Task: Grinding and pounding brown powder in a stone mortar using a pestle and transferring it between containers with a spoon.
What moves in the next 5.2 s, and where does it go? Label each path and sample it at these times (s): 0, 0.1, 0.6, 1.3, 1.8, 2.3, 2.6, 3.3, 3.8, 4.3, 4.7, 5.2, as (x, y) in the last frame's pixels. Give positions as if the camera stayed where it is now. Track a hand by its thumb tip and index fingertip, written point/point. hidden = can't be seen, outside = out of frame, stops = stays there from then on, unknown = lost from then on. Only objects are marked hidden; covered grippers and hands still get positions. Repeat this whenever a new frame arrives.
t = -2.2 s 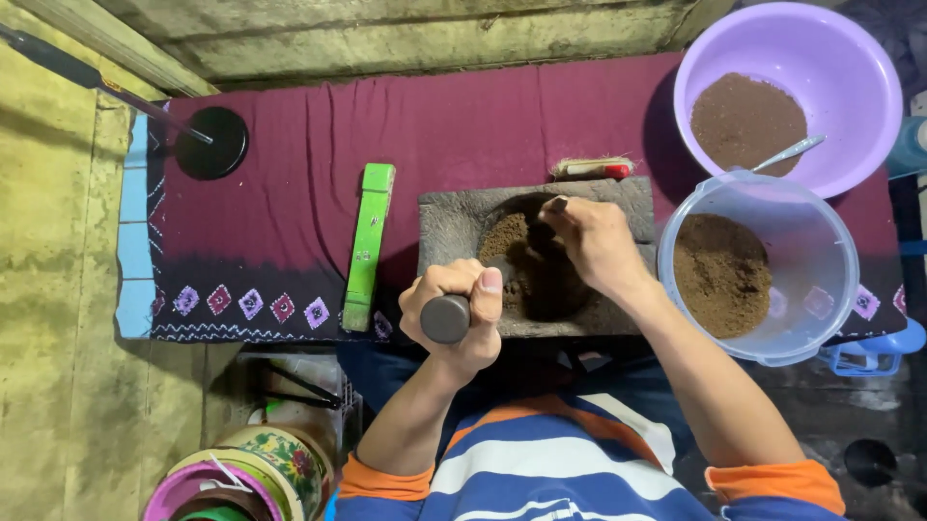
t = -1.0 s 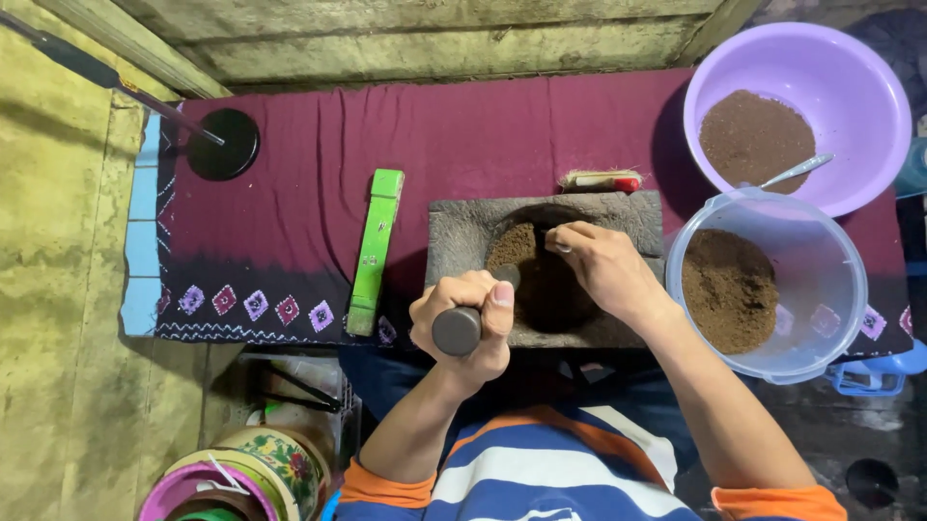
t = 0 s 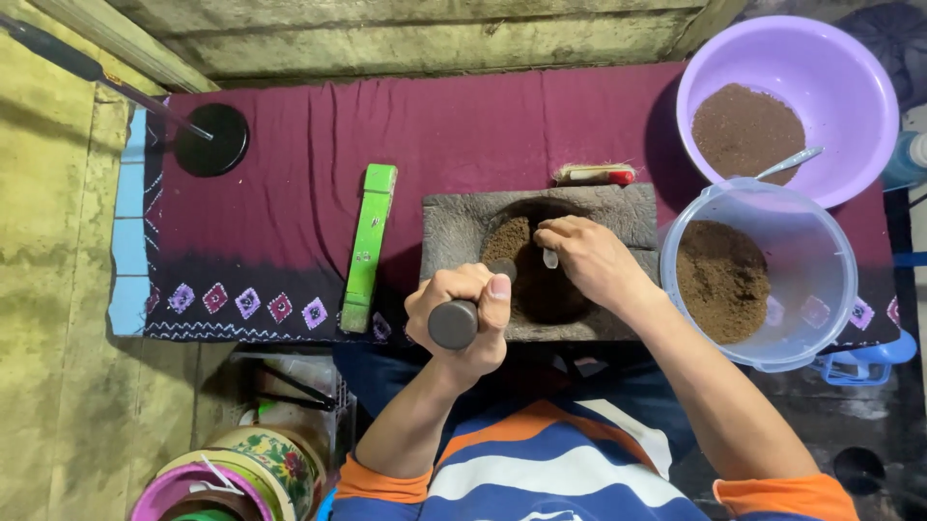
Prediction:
metal spoon: (549, 250) (558, 252) (574, 255) (571, 273) (566, 254) (572, 257) (559, 242) (552, 246) (573, 271) (558, 245) (575, 244) (572, 223)
right hand: (557, 243)/(542, 242) (563, 250)/(549, 248) (579, 253)/(564, 256) (570, 270)/(555, 270) (567, 259)/(556, 255) (570, 258)/(560, 260) (558, 244)/(544, 244) (554, 242)/(537, 244) (570, 258)/(558, 273) (553, 246)/(540, 254) (560, 242)/(553, 248) (581, 246)/(579, 255)

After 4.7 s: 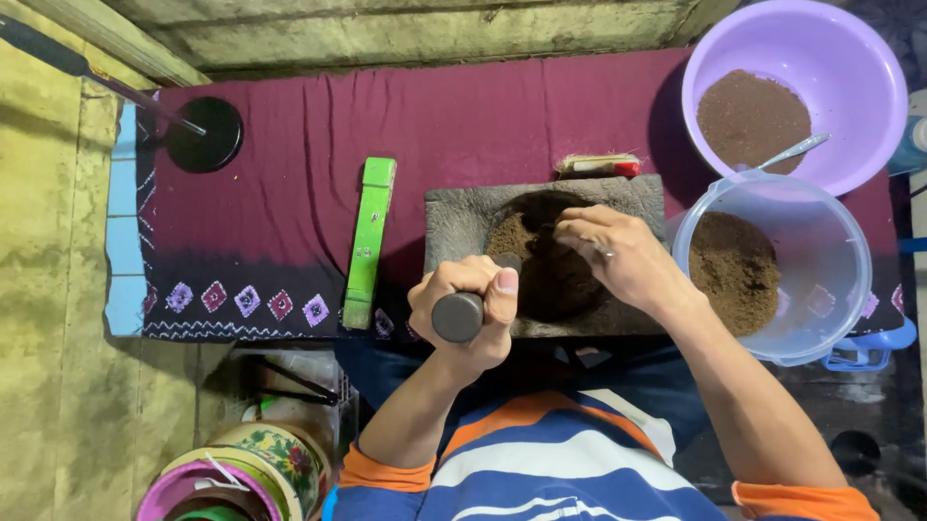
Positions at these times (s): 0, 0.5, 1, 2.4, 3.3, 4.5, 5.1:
metal spoon: (582, 239) (578, 217) (590, 221) (570, 236) (578, 254) (573, 267) (558, 279)
right hand: (567, 237)/(559, 243) (587, 240)/(584, 249) (592, 225)/(590, 231) (561, 230)/(547, 231) (572, 255)/(557, 262) (563, 270)/(568, 283) (553, 284)/(558, 291)

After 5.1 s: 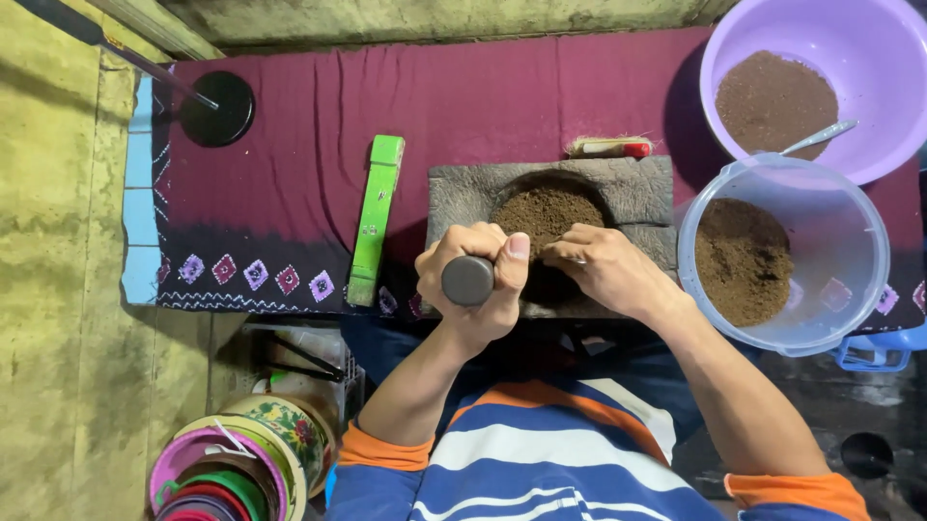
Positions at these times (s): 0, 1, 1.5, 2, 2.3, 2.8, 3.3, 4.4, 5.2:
metal spoon: (559, 256) (580, 266) (549, 275) (546, 288) (572, 243) (576, 270) (575, 290) (559, 271) (580, 260)
left hand: (519, 235)/(497, 277) (526, 227)/(500, 269) (522, 230)/(498, 268) (516, 228)/(495, 268) (516, 226)/(494, 266) (514, 227)/(493, 267) (520, 223)/(496, 263) stops
right hand: (554, 261)/(559, 268) (582, 261)/(591, 277) (530, 281)/(537, 286) (536, 289)/(542, 298) (569, 244)/(569, 254) (561, 267)/(562, 276) (557, 286)/(554, 295) (554, 261)/(556, 272) (584, 229)/(571, 228)

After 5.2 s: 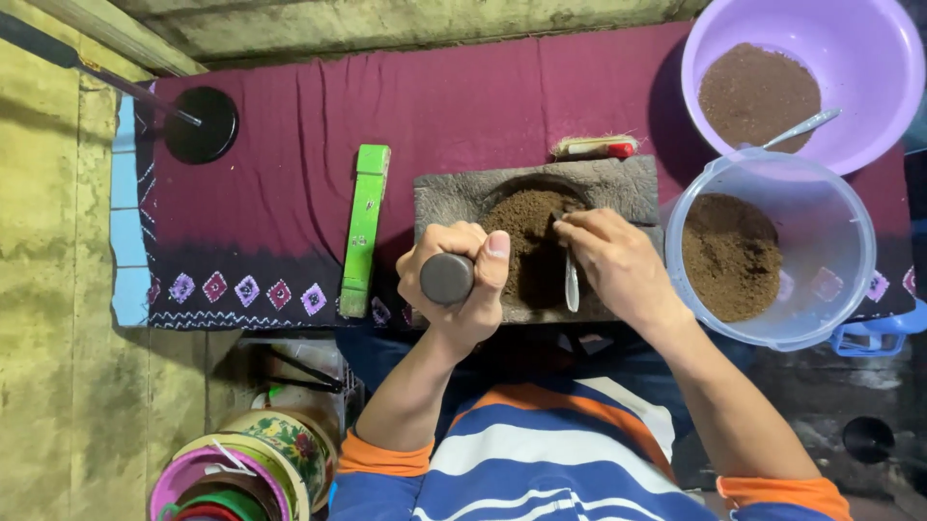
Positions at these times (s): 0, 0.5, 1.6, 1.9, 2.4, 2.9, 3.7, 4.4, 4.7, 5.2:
dark cylindrical pestle: (450, 275) (469, 262) (491, 242) (480, 256) (505, 154) (491, 173) (496, 201) (491, 197) (489, 213) (493, 256)
metal spoon: (569, 265) (817, 252) (737, 238) (762, 235) (817, 244) (813, 226) (802, 242) (728, 242) (738, 237) (784, 234)
left hand: (503, 233)/(481, 272) (504, 229)/(484, 255) (532, 189)/(515, 237) (498, 194)/(468, 242) (552, 116)/(532, 154) (537, 137)/(516, 177) (547, 167)/(529, 205) (522, 147)/(505, 187) (515, 160)/(499, 199) (526, 181)/(485, 249)
right hand: (571, 233)/(558, 233) (779, 231)/(779, 227) (721, 238)/(702, 246) (743, 233)/(723, 244) (834, 231)/(806, 239) (815, 212)/(782, 221) (815, 231)/(800, 221) (722, 257)/(722, 284) (724, 235)/(708, 249) (789, 222)/(773, 233)

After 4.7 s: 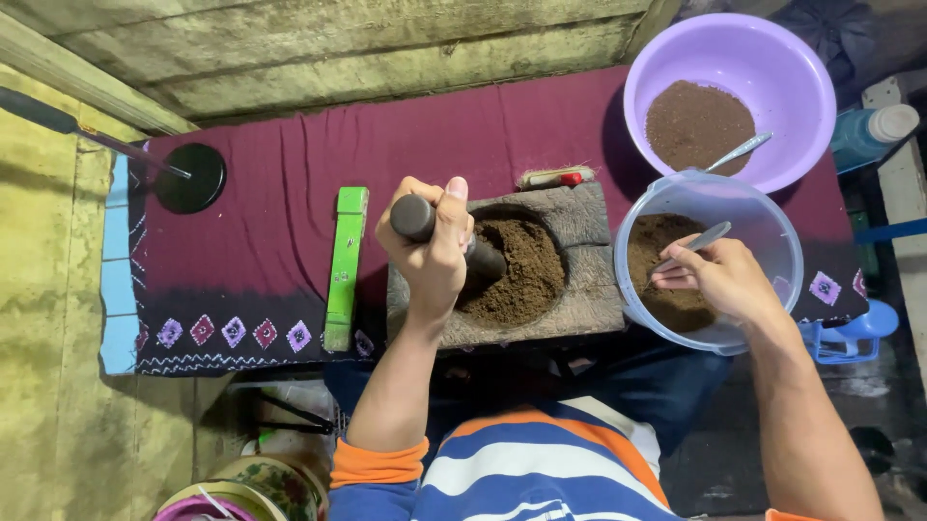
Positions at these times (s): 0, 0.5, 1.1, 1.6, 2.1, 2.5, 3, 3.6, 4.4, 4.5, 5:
dark cylindrical pestle: (440, 234) (425, 264) (433, 240) (405, 268) (418, 267) (433, 266) (430, 263) (428, 264) (436, 263) (434, 276) (322, 302)
metal spoon: (685, 250) (724, 245) (781, 240) (615, 232) (599, 266) (626, 343) (585, 332) (605, 349) (550, 360) (555, 346) (455, 329)
left hand: (459, 188)/(449, 223) (446, 200)/(419, 258) (462, 206)/(450, 234) (427, 231)/(416, 261) (453, 219)/(450, 257) (477, 232)/(456, 269) (461, 227)/(446, 256) (453, 226)/(434, 259) (459, 226)/(441, 264) (448, 244)/(432, 277) (270, 301)/(264, 333)
right hand: (673, 249)/(661, 263) (726, 234)/(715, 245) (805, 222)/(787, 230) (618, 221)/(605, 232) (597, 267)/(587, 260) (627, 350)/(619, 336) (585, 349)/(578, 332) (603, 367)/(596, 349) (547, 374)/(538, 362) (555, 359)/(546, 347) (462, 337)/(452, 331)

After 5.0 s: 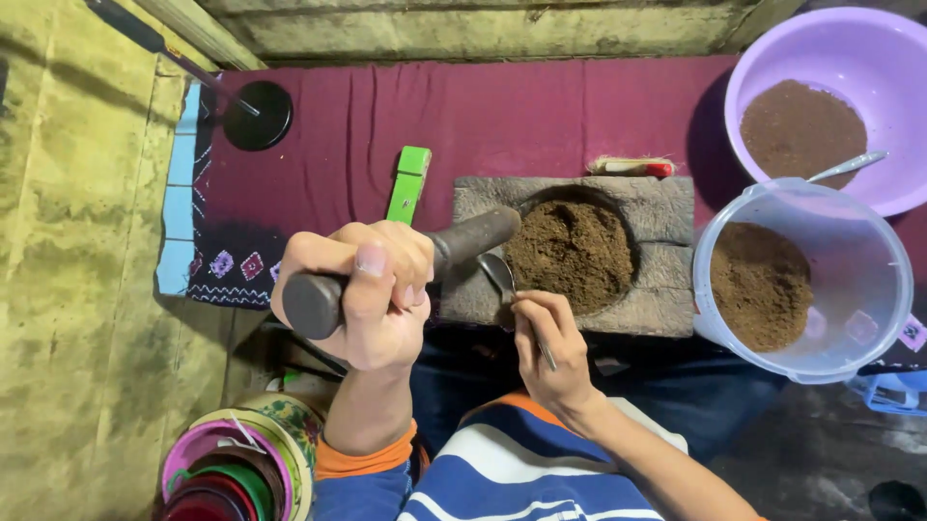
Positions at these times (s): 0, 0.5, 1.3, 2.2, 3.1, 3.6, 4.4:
dark cylindrical pestle: (427, 258) (405, 261) (474, 242) (497, 262) (517, 239) (485, 266) (523, 269)
metal spoon: (517, 307) (597, 292) (780, 257) (775, 264) (871, 268) (634, 275) (818, 277)
left hand: (378, 248)/(363, 280) (365, 236)/(365, 284) (492, 203)/(468, 234) (485, 214)/(466, 257) (543, 207)/(517, 235) (501, 221)/(490, 271) (559, 241)/(534, 265)
right hand: (523, 316)/(514, 309) (594, 301)/(584, 293) (783, 256)/(775, 249) (760, 259)/(743, 274) (913, 251)/(877, 256) (642, 272)/(628, 272) (816, 272)/(813, 267)

